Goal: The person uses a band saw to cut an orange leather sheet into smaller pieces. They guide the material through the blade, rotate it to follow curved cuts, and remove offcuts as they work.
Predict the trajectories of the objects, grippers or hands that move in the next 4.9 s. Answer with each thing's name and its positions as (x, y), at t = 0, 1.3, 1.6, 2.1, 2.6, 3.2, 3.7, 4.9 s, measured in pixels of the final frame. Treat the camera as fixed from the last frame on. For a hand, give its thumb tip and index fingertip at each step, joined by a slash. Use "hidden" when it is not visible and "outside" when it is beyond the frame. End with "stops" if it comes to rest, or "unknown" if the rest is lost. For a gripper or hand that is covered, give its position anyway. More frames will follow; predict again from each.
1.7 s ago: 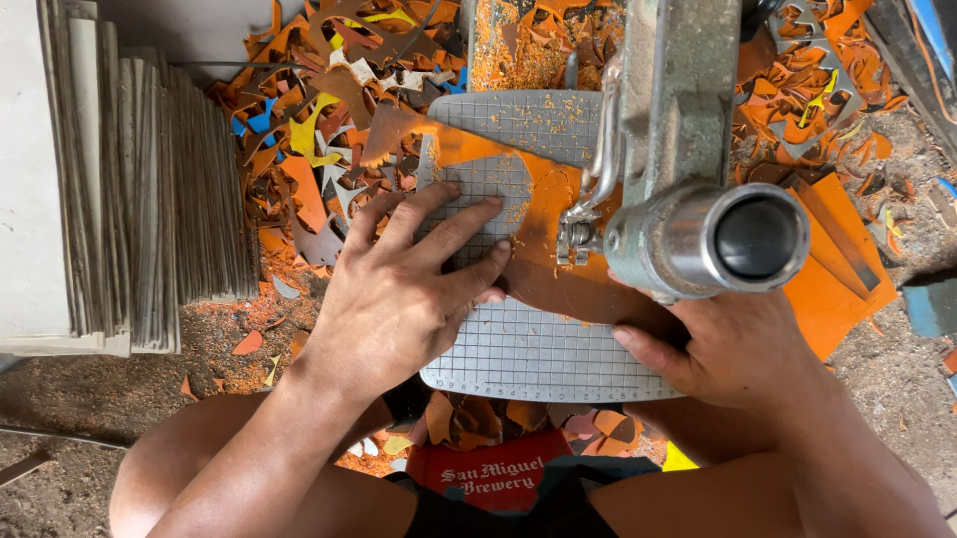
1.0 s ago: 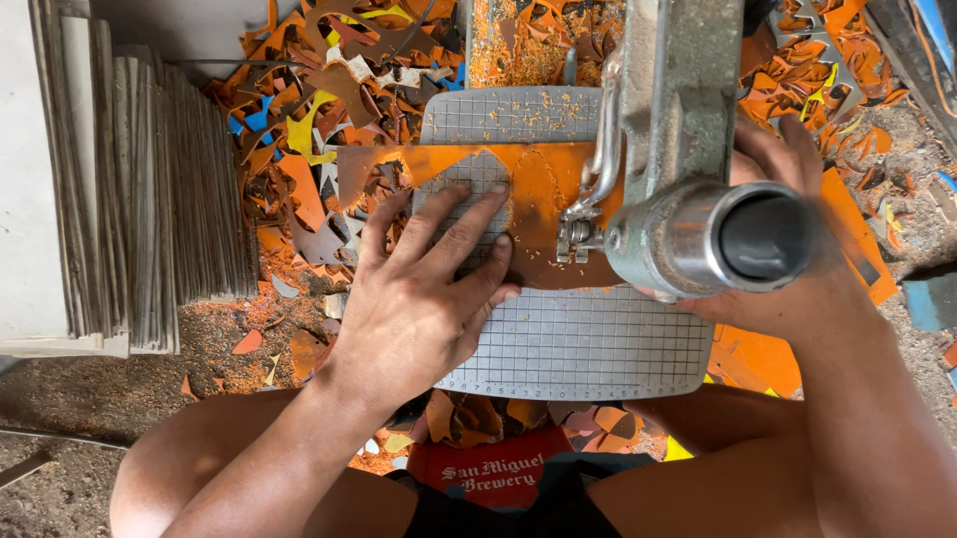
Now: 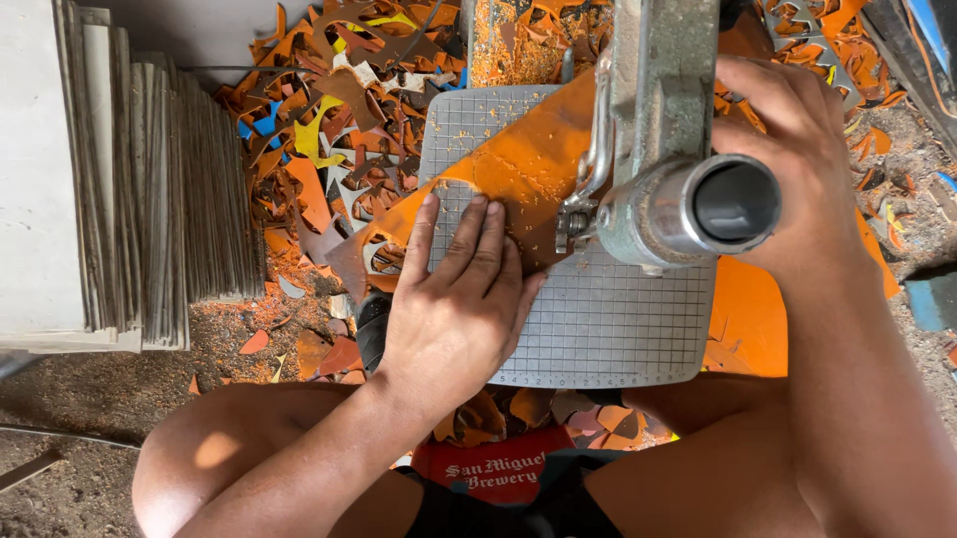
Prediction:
orange-brown leather sheet: (531, 164) (512, 139) (488, 139) (461, 151) (459, 137) (464, 112) (474, 62) (563, 115)
small fishtail-shaped leather offcut: hidden (536, 328) (556, 326) (590, 320) (595, 302) (596, 286) (595, 247) (529, 299)
left hand: (535, 280)/(506, 246) (524, 278)/(521, 205) (531, 274)/(516, 208) (545, 276)/(512, 221) (544, 261)/(515, 209) (549, 249)/(519, 190) (532, 202)/(523, 126) (429, 227)/(496, 187)
right hand: (686, 172)/(703, 143) (623, 108)/(643, 93) (580, 345)/(605, 287) (599, 345)/(601, 294) (608, 327)/(604, 274) (611, 309)/(599, 255) (633, 263)/(648, 266) (669, 162)/(674, 118)

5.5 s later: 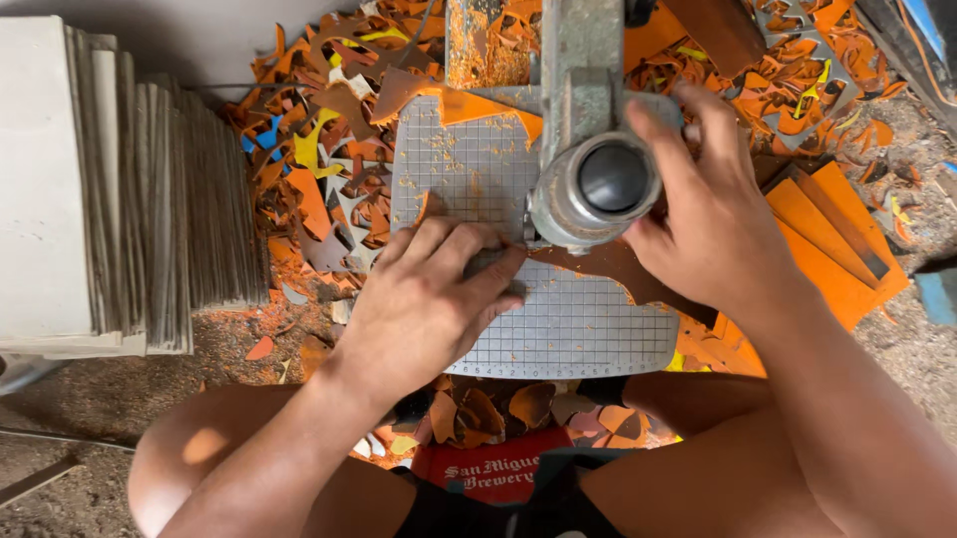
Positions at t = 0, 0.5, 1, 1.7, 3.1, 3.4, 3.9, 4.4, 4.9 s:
orange-brown leather sheet: (636, 272) (609, 265) (609, 257) (611, 251) (603, 292) (597, 289) (584, 308) (544, 300) (536, 289)
left hand: (511, 301)/(515, 257) (494, 275)/(504, 263) (504, 262)/(495, 250) (514, 249)/(498, 230) (535, 192)/(525, 149) (538, 187)/(523, 148) (510, 261)/(496, 225) (529, 388)/(512, 322) (536, 375)/(508, 301)
right hand: (617, 216)/(632, 113) (590, 303)/(610, 217) (588, 290)/(605, 211) (587, 278)/(619, 206) (569, 355)/(619, 212) (564, 353)/(617, 223) (595, 329)/(623, 238) (626, 343)/(604, 305) (628, 340)/(609, 308)

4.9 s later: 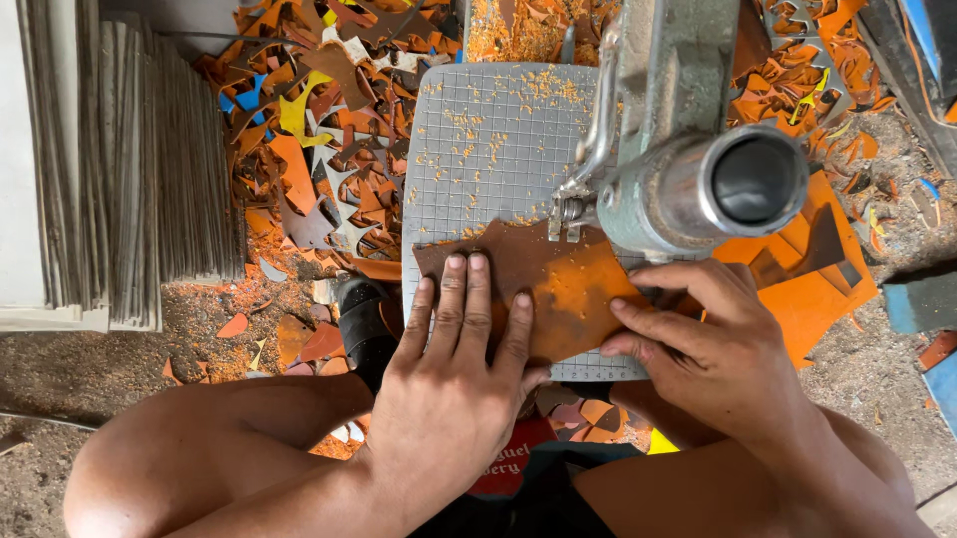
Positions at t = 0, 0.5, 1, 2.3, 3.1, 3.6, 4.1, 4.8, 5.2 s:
orange-brown leather sheet: (546, 284) (544, 270) (538, 252) (528, 184) (542, 152) (551, 135) (558, 135) (577, 151) (599, 250)
left hand: (543, 375)/(518, 296) (536, 349)/(519, 271) (536, 329)/(519, 252) (512, 268)/(516, 197) (507, 221)/(517, 137) (515, 200)/(516, 108) (515, 183)/(526, 97) (552, 150)/(538, 39) (554, 352)/(535, 283)
right hand: (635, 342)/(621, 308) (609, 333)/(612, 291) (606, 312)/(609, 272) (578, 282)/(605, 244) (560, 259)/(593, 222) (595, 265)/(620, 228) (645, 246)/(629, 234) (601, 275)/(592, 151) (585, 289)/(632, 154)

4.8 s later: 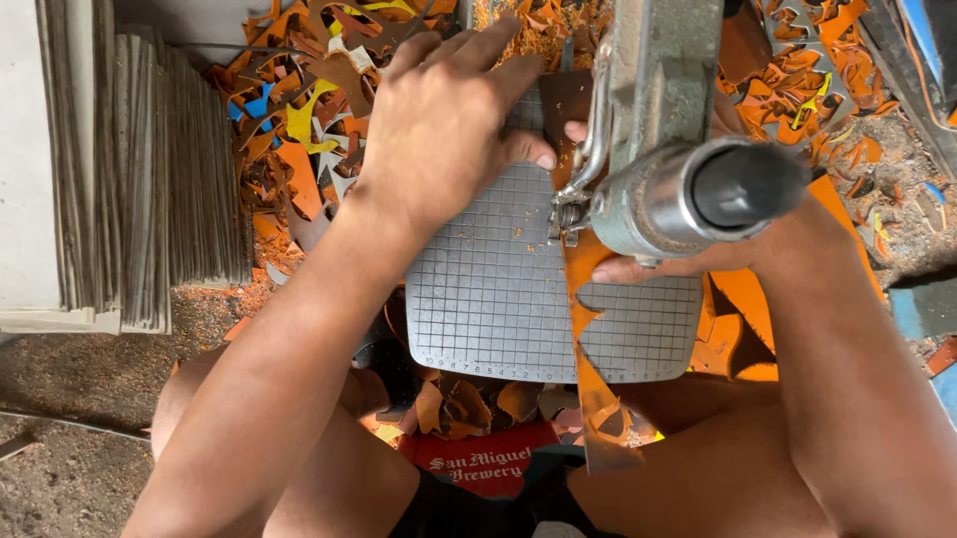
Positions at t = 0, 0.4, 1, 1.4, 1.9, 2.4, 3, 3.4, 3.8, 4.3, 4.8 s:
orange-brown leather sheet: (576, 157) (598, 254) (597, 249) (587, 241) (571, 207) (562, 158) (508, 140) (495, 150) (490, 214) (499, 219) (502, 202)
left hand: (552, 156)/(537, 50) (554, 354)/(536, 286) (513, 297)/(512, 282) (491, 298)/(510, 270) (502, 269)/(508, 244) (511, 196)/(480, 203) (492, 365)/(483, 354) (466, 191)/(444, 80) (445, 316)/(447, 264) (421, 283)/(465, 254) (418, 262)/(469, 225)
right hand: (601, 278)/(591, 158) (586, 292)/(630, 160) (594, 282)/(632, 222) (593, 269)/(631, 216) (592, 246)/(634, 171) (651, 196)/(678, 140) (722, 340)/(705, 323) (532, 366)/(536, 308) (607, 309)/(631, 258) (616, 250)/(627, 222) (586, 270)/(622, 228)

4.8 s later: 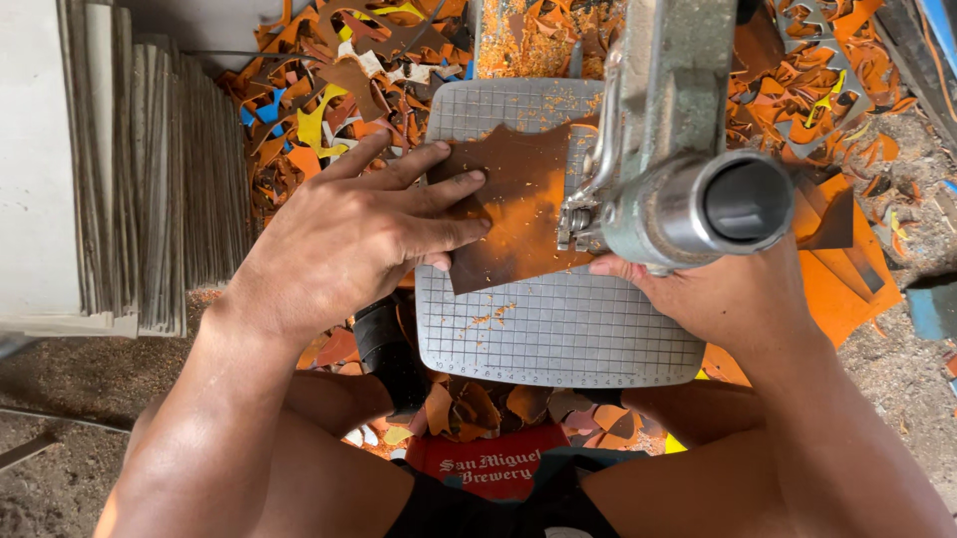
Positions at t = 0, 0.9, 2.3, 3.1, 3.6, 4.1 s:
orange-brown leather sheet: (511, 206) (510, 216) (512, 257) (550, 299) (573, 298) (572, 289)
left hand: (428, 266)/(479, 229) (460, 295)/(482, 242) (518, 334)/(521, 230) (498, 374)/(512, 286) (494, 345)/(504, 286) (494, 330)/(499, 269)
right hand: (596, 273)/(632, 231) (642, 236)/(671, 185) (623, 154)/(629, 123) (633, 319)/(605, 290) (559, 414)/(614, 346) (563, 387)/(609, 333)

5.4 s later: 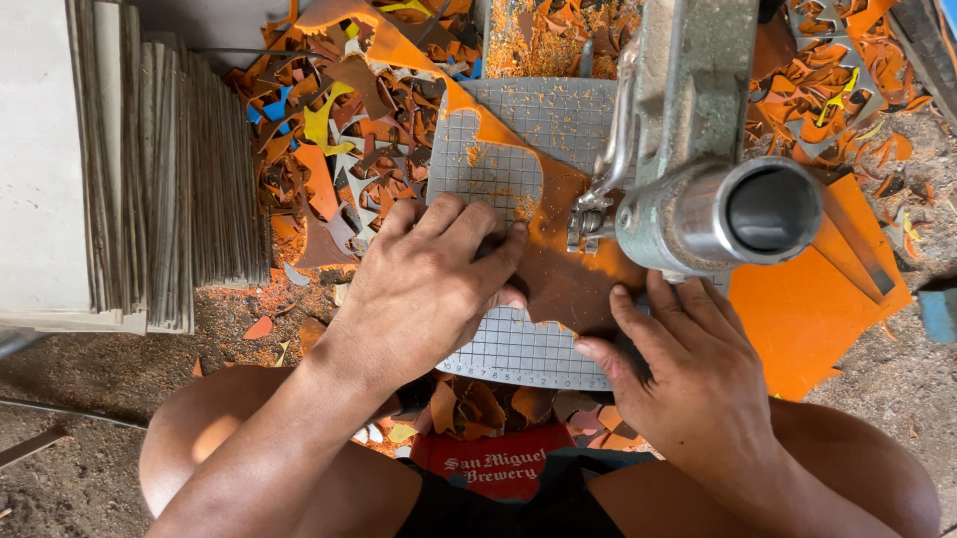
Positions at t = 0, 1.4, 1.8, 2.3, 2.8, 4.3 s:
orange-brown leather sheet: (576, 262) (568, 208) (555, 191) (541, 173) (531, 177) (531, 195)
left hand: (517, 301)/(513, 248) (544, 282)/(518, 224) (554, 275)/(516, 226) (559, 275)/(513, 234) (492, 292)/(505, 246) (552, 272)/(509, 169)
right hand: (586, 349)/(619, 291) (630, 284)/(644, 244) (646, 249)/(650, 231) (681, 203)/(704, 198) (671, 162)/(691, 149) (609, 321)/(620, 290)

